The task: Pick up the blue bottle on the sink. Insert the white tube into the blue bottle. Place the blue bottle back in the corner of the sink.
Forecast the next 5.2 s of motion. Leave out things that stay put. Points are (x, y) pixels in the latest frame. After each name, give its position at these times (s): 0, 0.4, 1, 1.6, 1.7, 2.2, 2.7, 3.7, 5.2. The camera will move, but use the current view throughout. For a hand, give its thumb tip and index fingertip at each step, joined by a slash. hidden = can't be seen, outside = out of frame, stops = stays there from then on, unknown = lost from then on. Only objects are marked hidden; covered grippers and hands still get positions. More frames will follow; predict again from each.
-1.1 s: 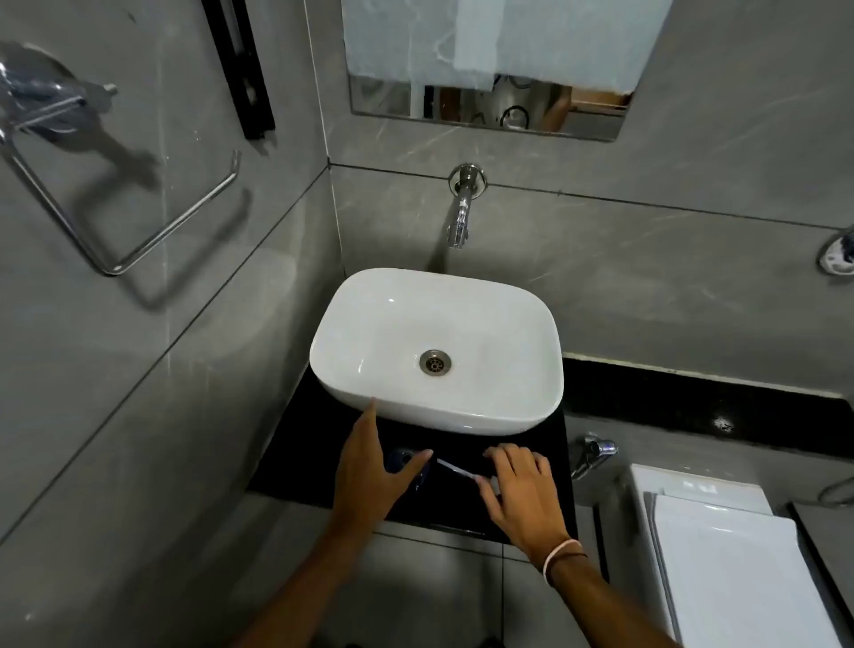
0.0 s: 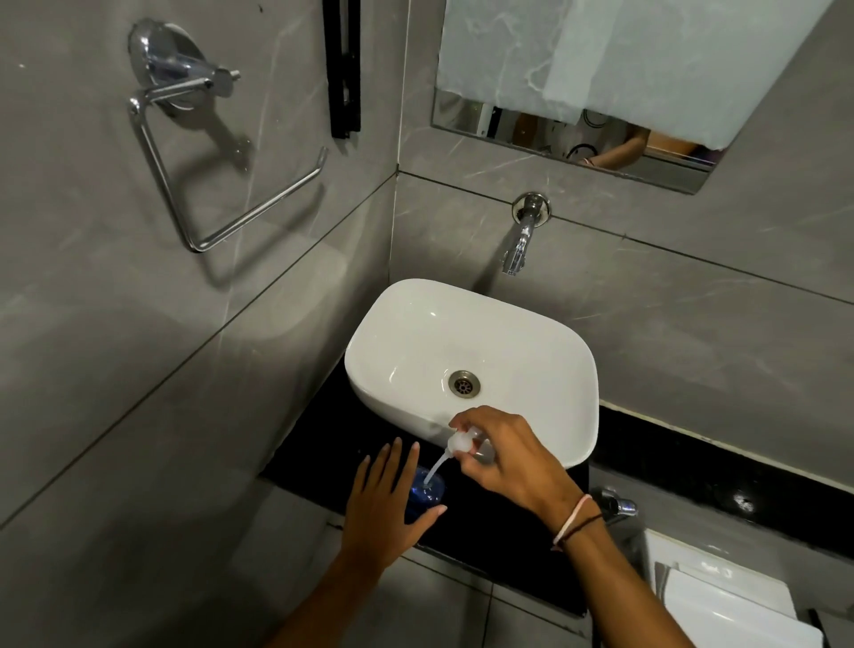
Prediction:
blue bottle: (426, 489) (421, 493) (417, 496) (419, 490) (420, 491) (422, 488) (422, 497) (420, 497) (332, 436)
white pump cap with tube: (456, 446) (427, 475) (424, 472) (428, 474) (429, 472) (429, 466) (424, 476) (425, 475) (341, 418)
left hand: (444, 512)/(412, 453) (444, 507)/(410, 462) (440, 511)/(412, 458) (441, 507)/(410, 460) (440, 510)/(411, 461) (441, 504)/(409, 455) (440, 506)/(406, 455) (445, 507)/(406, 465) (352, 453)/(328, 417)
right hand: (460, 452)/(451, 427) (442, 481)/(422, 464) (424, 501)/(427, 441) (420, 497)/(428, 437) (422, 496)/(423, 441) (415, 488)/(426, 469) (424, 477)/(426, 470) (414, 479)/(438, 468) (361, 460)/(370, 435)

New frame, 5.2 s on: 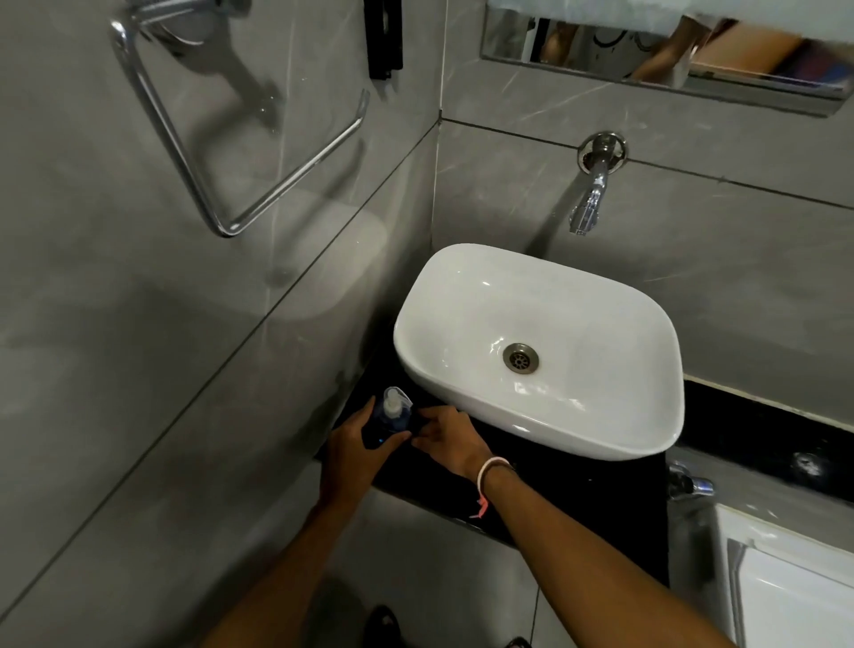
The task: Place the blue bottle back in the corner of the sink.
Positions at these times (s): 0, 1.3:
right hand: (417, 444)/(424, 417) (372, 406)/(393, 390)

